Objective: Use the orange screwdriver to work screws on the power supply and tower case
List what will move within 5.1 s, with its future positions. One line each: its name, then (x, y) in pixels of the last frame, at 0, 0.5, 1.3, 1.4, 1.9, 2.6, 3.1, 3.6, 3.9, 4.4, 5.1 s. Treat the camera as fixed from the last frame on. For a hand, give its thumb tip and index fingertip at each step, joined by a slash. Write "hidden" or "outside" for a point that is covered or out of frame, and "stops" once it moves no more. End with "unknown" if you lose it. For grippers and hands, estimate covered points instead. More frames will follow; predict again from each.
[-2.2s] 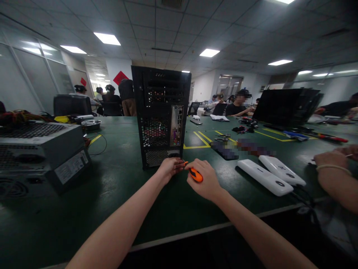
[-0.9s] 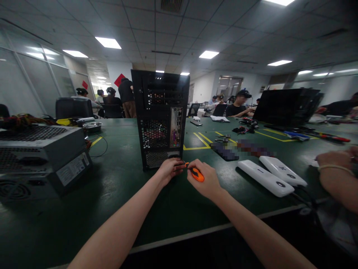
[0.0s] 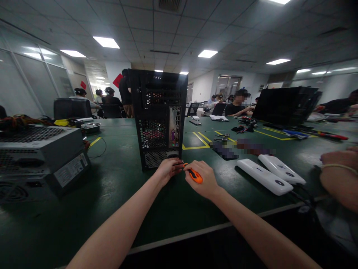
orange and black screwdriver: (193, 174) (193, 172) (191, 176) (193, 173) (194, 173) (194, 173) (190, 167) (191, 171) (191, 181) (190, 182) (188, 181)

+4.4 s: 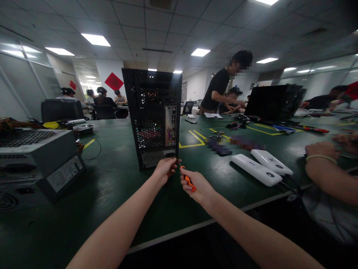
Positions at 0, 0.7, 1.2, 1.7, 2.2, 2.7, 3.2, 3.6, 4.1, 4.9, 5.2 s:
orange and black screwdriver: (187, 179) (185, 178) (187, 177) (187, 173) (187, 168) (189, 167) (189, 169) (183, 167) (184, 166) (182, 167) (187, 176)
right hand: (182, 169)/(184, 172) (180, 168)/(179, 169) (182, 168)/(182, 169) (183, 176)/(183, 167) (184, 172)/(183, 169) (190, 169)/(186, 165) (188, 170)/(190, 169) (186, 174)/(183, 172) (187, 170)/(186, 170) (186, 172)/(183, 171) (185, 168)/(183, 173)

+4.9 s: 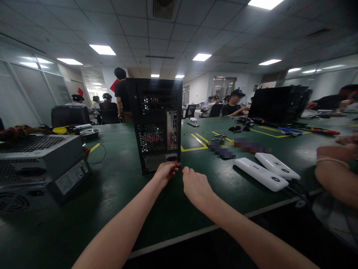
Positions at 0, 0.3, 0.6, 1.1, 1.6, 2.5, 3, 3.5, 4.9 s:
orange and black screwdriver: (183, 171) (189, 180) (187, 182) (189, 180) (191, 179) (190, 178) (190, 178) (189, 178) (187, 180)
left hand: (178, 164)/(179, 162) (178, 164)/(179, 162) (178, 164)/(179, 163) (176, 164)/(179, 163) (177, 163)/(179, 163) (177, 163)/(179, 163) (171, 164)/(173, 162) stops
right hand: (188, 176)/(185, 175) (187, 173)/(185, 177) (181, 174)/(182, 177) (181, 174)/(182, 173) (186, 171)/(184, 173) stops

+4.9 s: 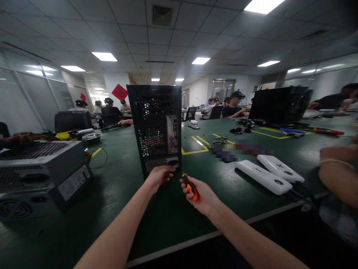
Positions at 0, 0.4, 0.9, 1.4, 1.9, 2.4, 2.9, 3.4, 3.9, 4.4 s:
orange and black screwdriver: (189, 184) (189, 184) (189, 184) (189, 184) (189, 184) (189, 184) (189, 186) (194, 190) (195, 191) (191, 194)
left hand: (169, 169)/(172, 166) (170, 171)/(172, 168) (169, 171)/(173, 167) (170, 171)/(173, 167) (168, 171)/(172, 167) (167, 171)/(171, 167) (159, 172)/(163, 171) (166, 180)/(165, 179) (163, 180)/(163, 180) (161, 170)/(161, 170)
right hand: (188, 177)/(183, 180) (188, 177)/(185, 179) (187, 178)/(183, 180) (187, 178)/(184, 180) (188, 179)/(183, 180) (187, 178)/(184, 179) (188, 182)/(185, 183) (193, 185)/(189, 185) (195, 184)/(190, 185) (190, 188)/(186, 189)

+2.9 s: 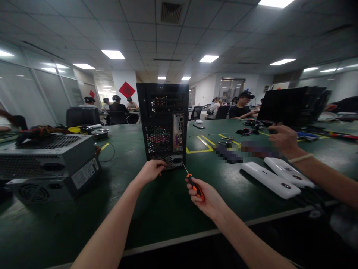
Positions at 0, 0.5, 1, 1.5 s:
orange and black screwdriver: (194, 184) (198, 187) (199, 188) (196, 191)
left hand: (164, 169)/(168, 168) (170, 177)/(170, 176) (168, 177)/(167, 176) (166, 166)/(166, 166)
right hand: (192, 179)/(189, 180) (198, 183)/(194, 183) (199, 182)/(195, 182) (195, 185)/(191, 186)

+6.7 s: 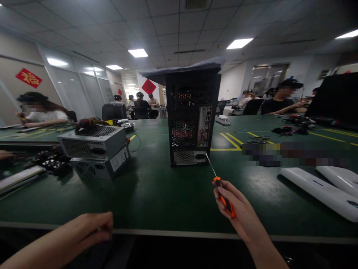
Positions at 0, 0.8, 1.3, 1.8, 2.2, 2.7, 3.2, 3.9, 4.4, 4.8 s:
orange and black screwdriver: (221, 191) (221, 191) (221, 191) (204, 178) (183, 168) (207, 175) (235, 187) (238, 189) (235, 188) (231, 189)
left hand: (111, 230)/(108, 237) (103, 188)/(102, 189) (136, 175)/(139, 180) (118, 184)/(119, 183) (143, 179)/(149, 176) (149, 180)/(150, 180) (124, 168)/(129, 168) (141, 168)/(142, 165) (205, 176)/(205, 174) (185, 175)/(188, 175)
right hand: (219, 187)/(216, 187) (219, 187)/(215, 186) (219, 187)/(215, 186) (200, 179)/(201, 181) (179, 172)/(182, 173) (201, 179)/(204, 181) (228, 187)/(230, 191) (232, 188)/(232, 191) (231, 190)/(230, 190) (227, 193)/(226, 192)

